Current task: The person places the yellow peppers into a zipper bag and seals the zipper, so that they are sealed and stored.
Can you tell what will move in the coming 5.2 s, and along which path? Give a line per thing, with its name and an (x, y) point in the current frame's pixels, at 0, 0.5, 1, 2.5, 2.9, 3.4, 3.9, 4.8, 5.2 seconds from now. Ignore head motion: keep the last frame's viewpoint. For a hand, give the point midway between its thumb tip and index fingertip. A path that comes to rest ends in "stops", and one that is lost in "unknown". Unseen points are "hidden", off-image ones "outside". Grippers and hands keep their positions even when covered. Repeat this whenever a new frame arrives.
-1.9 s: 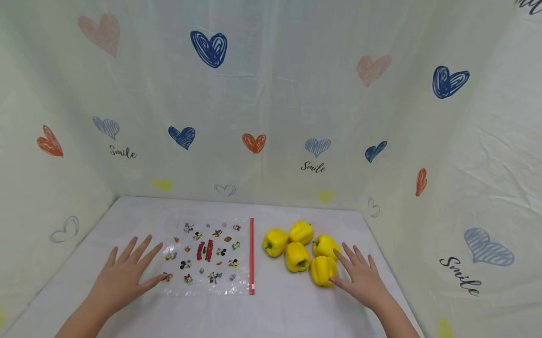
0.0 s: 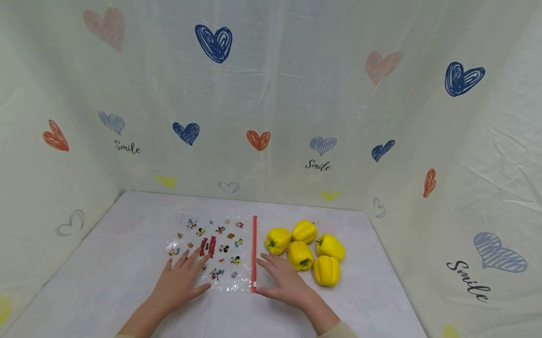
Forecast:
clear cartoon-print zipper bag: (212, 250) (212, 250) (211, 250) (206, 260) (205, 259) (205, 255) (212, 245) stops
left hand: (205, 274) (208, 272) (210, 276) (185, 285) (184, 282) (186, 273) (195, 271) stops
right hand: (252, 277) (241, 275) (236, 272) (222, 268) (219, 271) (217, 269) (216, 261) (221, 263) (221, 261)

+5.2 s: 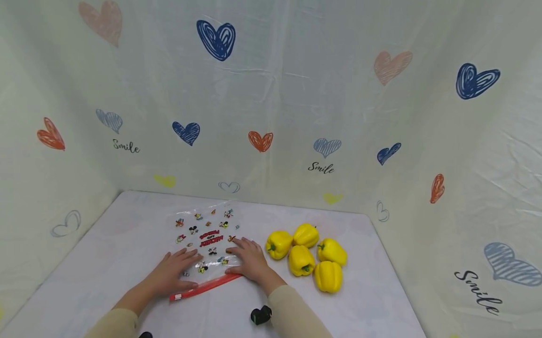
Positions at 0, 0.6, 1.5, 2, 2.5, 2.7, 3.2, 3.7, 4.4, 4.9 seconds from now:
left hand: (196, 276) (199, 280) (195, 283) (194, 283) (195, 279) (195, 277) (192, 275) (193, 275) (197, 267) (200, 264)
right hand: (221, 263) (221, 262) (218, 280) (221, 282) (220, 270) (220, 265) (219, 254) (220, 249) (231, 255) (259, 259)

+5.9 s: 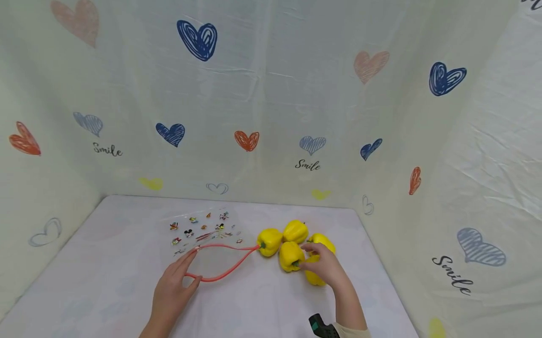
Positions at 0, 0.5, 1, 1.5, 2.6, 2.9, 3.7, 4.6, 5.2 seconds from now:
yellow bell pepper: (314, 272) (314, 272) (317, 270) (316, 268) (321, 262) (313, 260) (269, 269) (238, 274) (232, 273)
left hand: (193, 268) (194, 268) (193, 269) (193, 270) (193, 272) (194, 272) (198, 273) (202, 270) (205, 272)
right hand: (298, 259) (311, 265) (316, 270) (315, 272) (321, 266) (311, 264) (266, 272) (234, 276) (226, 274)

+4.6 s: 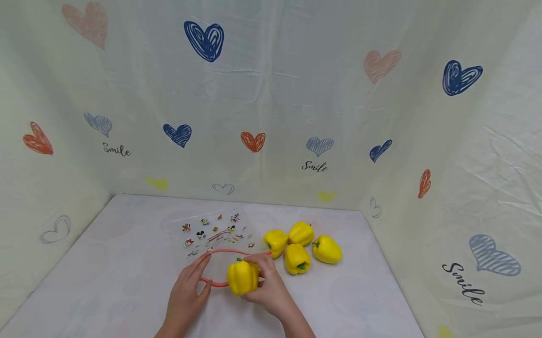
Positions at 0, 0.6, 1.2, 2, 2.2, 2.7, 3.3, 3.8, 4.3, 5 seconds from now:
yellow bell pepper: (242, 277) (237, 275) (234, 273) (228, 271) (228, 270) (225, 262) (224, 252) (223, 247) stops
right hand: (238, 279) (231, 276) (229, 275) (223, 271) (221, 270) (219, 264) (217, 254) (217, 248) (218, 246) (218, 265)

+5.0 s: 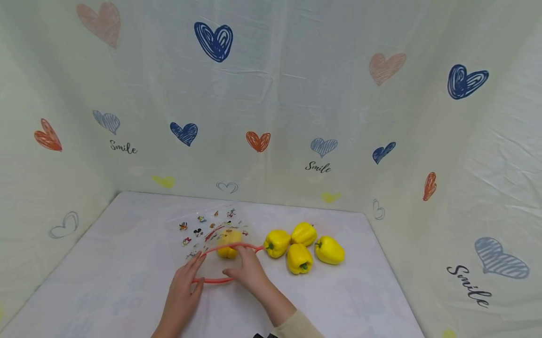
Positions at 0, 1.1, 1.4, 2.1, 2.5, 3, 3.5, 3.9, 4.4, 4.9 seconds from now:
yellow bell pepper: (299, 259) (299, 259) (299, 259) (298, 258) (298, 258) (298, 258) (299, 259) (297, 261) (285, 262) (269, 267)
right hand: (222, 262) (281, 257) (293, 259) (298, 263) (297, 262) (297, 261) (297, 263) (295, 266) (285, 268) (268, 274)

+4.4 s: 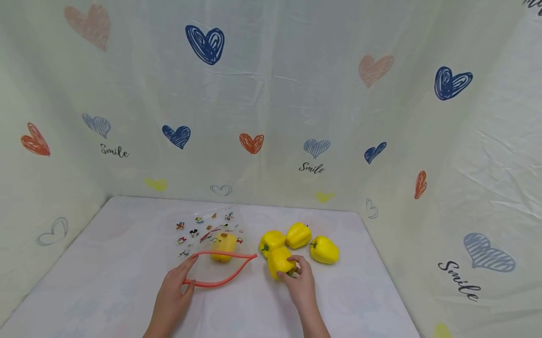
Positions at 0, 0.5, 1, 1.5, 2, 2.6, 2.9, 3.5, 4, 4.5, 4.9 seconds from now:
yellow bell pepper: (224, 247) (224, 247) (224, 247) (224, 247) (224, 247) (224, 247) (224, 247) (224, 247) (223, 237) (224, 233) (225, 228)
yellow bell pepper: (280, 263) (264, 268) (242, 279) (228, 280) (224, 278) (223, 275) (222, 275) (220, 272) (218, 268) (217, 261) (218, 255)
right hand: (280, 269) (263, 275) (243, 283) (227, 282) (222, 281) (219, 276) (217, 274) (214, 273) (211, 268) (210, 261) (211, 255)

